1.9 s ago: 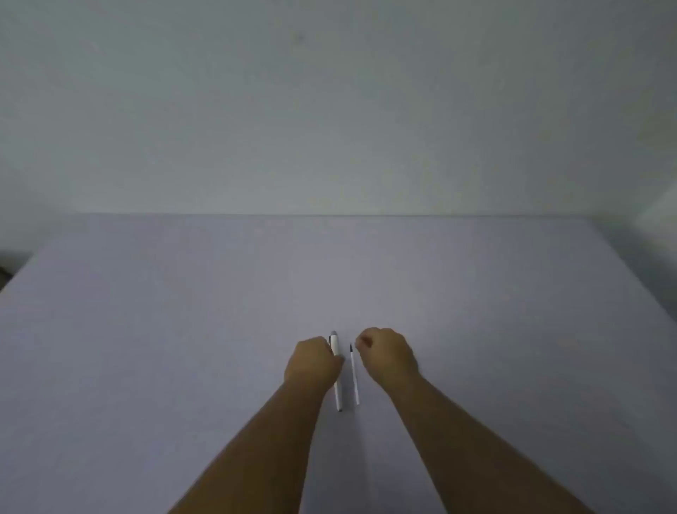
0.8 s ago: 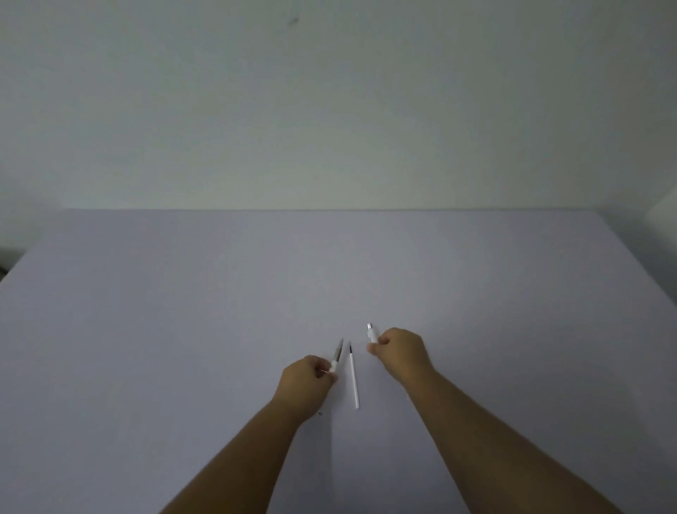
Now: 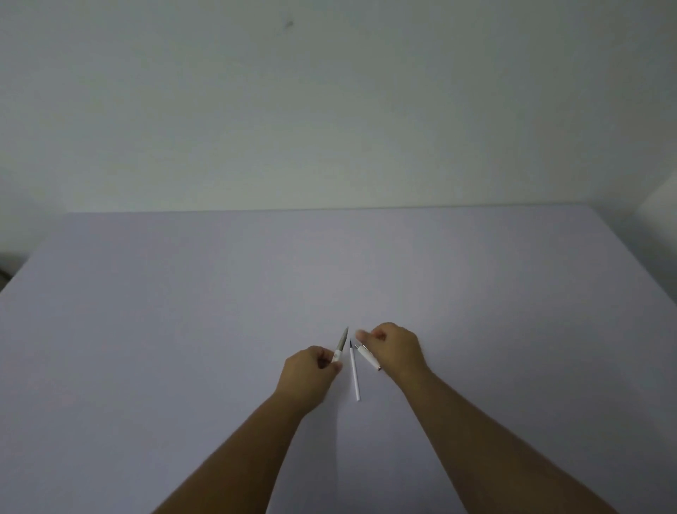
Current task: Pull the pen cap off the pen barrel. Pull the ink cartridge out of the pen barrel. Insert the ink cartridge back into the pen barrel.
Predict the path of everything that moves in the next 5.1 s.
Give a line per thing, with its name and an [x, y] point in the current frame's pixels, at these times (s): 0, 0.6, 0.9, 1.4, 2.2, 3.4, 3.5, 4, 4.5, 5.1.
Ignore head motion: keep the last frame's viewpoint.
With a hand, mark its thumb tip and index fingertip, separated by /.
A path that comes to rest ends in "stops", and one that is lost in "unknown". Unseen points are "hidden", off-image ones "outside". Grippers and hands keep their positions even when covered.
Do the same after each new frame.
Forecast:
white pen barrel: [335, 359] [342, 351] [341, 349] [341, 332] [341, 322] [339, 327] [336, 329] [325, 352] [333, 360] [336, 358]
silver pen tip section: [343, 340] [351, 341] [349, 340] [350, 323] [352, 312] [360, 298] [365, 290] [382, 347] [377, 352] [379, 355]
clear ink cartridge with dark tip: hidden hidden hidden hidden hidden [350, 313] [350, 311] [339, 334] [348, 342] [370, 320]
left hand: [337, 355]/[335, 356] [337, 350]/[342, 353] [338, 344]/[340, 349] [337, 325]/[341, 329] [337, 311]/[342, 316] [336, 327]/[348, 311] [333, 328]/[348, 317] [324, 354]/[338, 343] [332, 361]/[345, 351] [338, 357]/[348, 346]
right hand: [359, 331]/[371, 341] [345, 330]/[350, 342] [343, 329]/[348, 337] [345, 309]/[347, 314] [351, 296]/[349, 299] [361, 291]/[358, 283] [368, 283]/[367, 275] [389, 345]/[385, 342] [383, 348]/[381, 345] [373, 311]/[369, 313]

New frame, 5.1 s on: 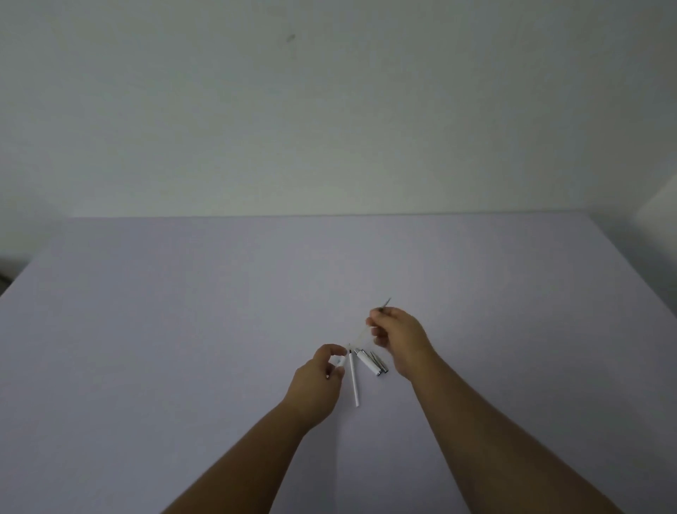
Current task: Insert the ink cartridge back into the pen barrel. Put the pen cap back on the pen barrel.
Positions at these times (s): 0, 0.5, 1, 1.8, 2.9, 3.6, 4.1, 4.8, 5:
white pen barrel: [335, 364] [336, 369] [336, 369] [317, 373] [338, 364] stops
silver pen tip section: [380, 362] [380, 362] [380, 362] [380, 362] hidden hidden [380, 362] [373, 326] [365, 313]
clear ink cartridge with dark tip: [369, 325] [396, 362] [396, 364] [403, 378] stops
white ink cartridge: [353, 377] [353, 377] [353, 377] [346, 372] [356, 330] [350, 343] [347, 346] stops
left hand: [338, 362]/[348, 351] [336, 370]/[340, 364] [337, 370]/[338, 371] [317, 371]/[316, 370] [339, 359]/[340, 355] [341, 356]/[344, 355] [342, 358]/[347, 342] stops
right hand: [373, 317]/[368, 319] [390, 355]/[395, 353] [391, 354]/[396, 355] [361, 371]/[356, 363] [347, 331]/[347, 338] [348, 333]/[349, 339] [390, 349]/[390, 359] [373, 320]/[370, 329] [364, 307]/[362, 314]

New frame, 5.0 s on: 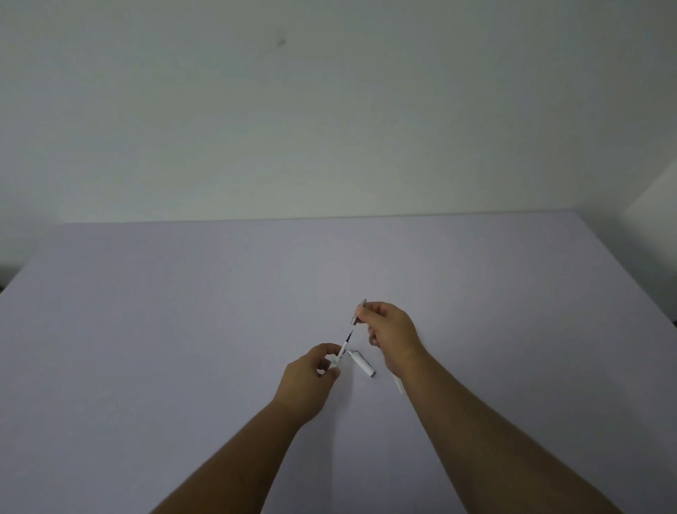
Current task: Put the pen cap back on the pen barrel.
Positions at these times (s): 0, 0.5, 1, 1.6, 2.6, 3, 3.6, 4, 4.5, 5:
white pen barrel: [333, 362] [333, 361] [332, 353] [335, 350] [338, 352] [341, 354] [344, 355] [343, 357] [339, 361] [328, 379]
silver pen tip section: [359, 314] [352, 324] [341, 333] [343, 335] [345, 338] [348, 342] [352, 342] [350, 346] [343, 346] [335, 340]
left hand: [336, 360]/[342, 344] [336, 359]/[342, 346] [334, 353]/[334, 346] [336, 350]/[337, 345] [339, 354]/[337, 351] [340, 355]/[341, 353] [345, 356]/[344, 354] [345, 358]/[344, 355] [341, 363]/[339, 360] [338, 364]/[336, 363]
right hand: [357, 308]/[355, 315] [351, 319]/[349, 321] [338, 330]/[334, 333] [335, 319]/[336, 332] [335, 327]/[338, 337] [336, 324]/[355, 340] [339, 326]/[358, 344] [337, 328]/[347, 344] [344, 324]/[348, 339] [358, 361]/[367, 355]

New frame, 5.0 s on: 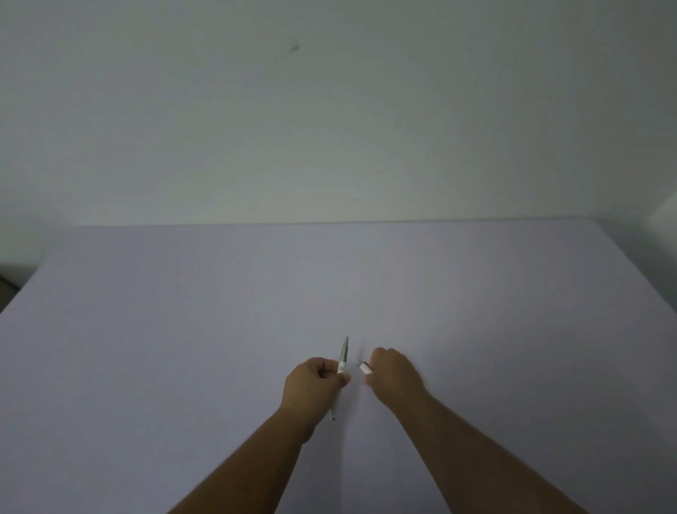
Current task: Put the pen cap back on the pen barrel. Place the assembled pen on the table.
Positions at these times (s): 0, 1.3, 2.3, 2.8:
white pen barrel: [337, 390] [342, 392] [349, 400] [349, 400]
white pen cap with clip: [367, 370] [347, 345] [347, 356] [346, 356]
right hand: [368, 370]/[377, 365] [356, 342]/[348, 346] [377, 377]/[376, 377] [377, 377]/[376, 377]

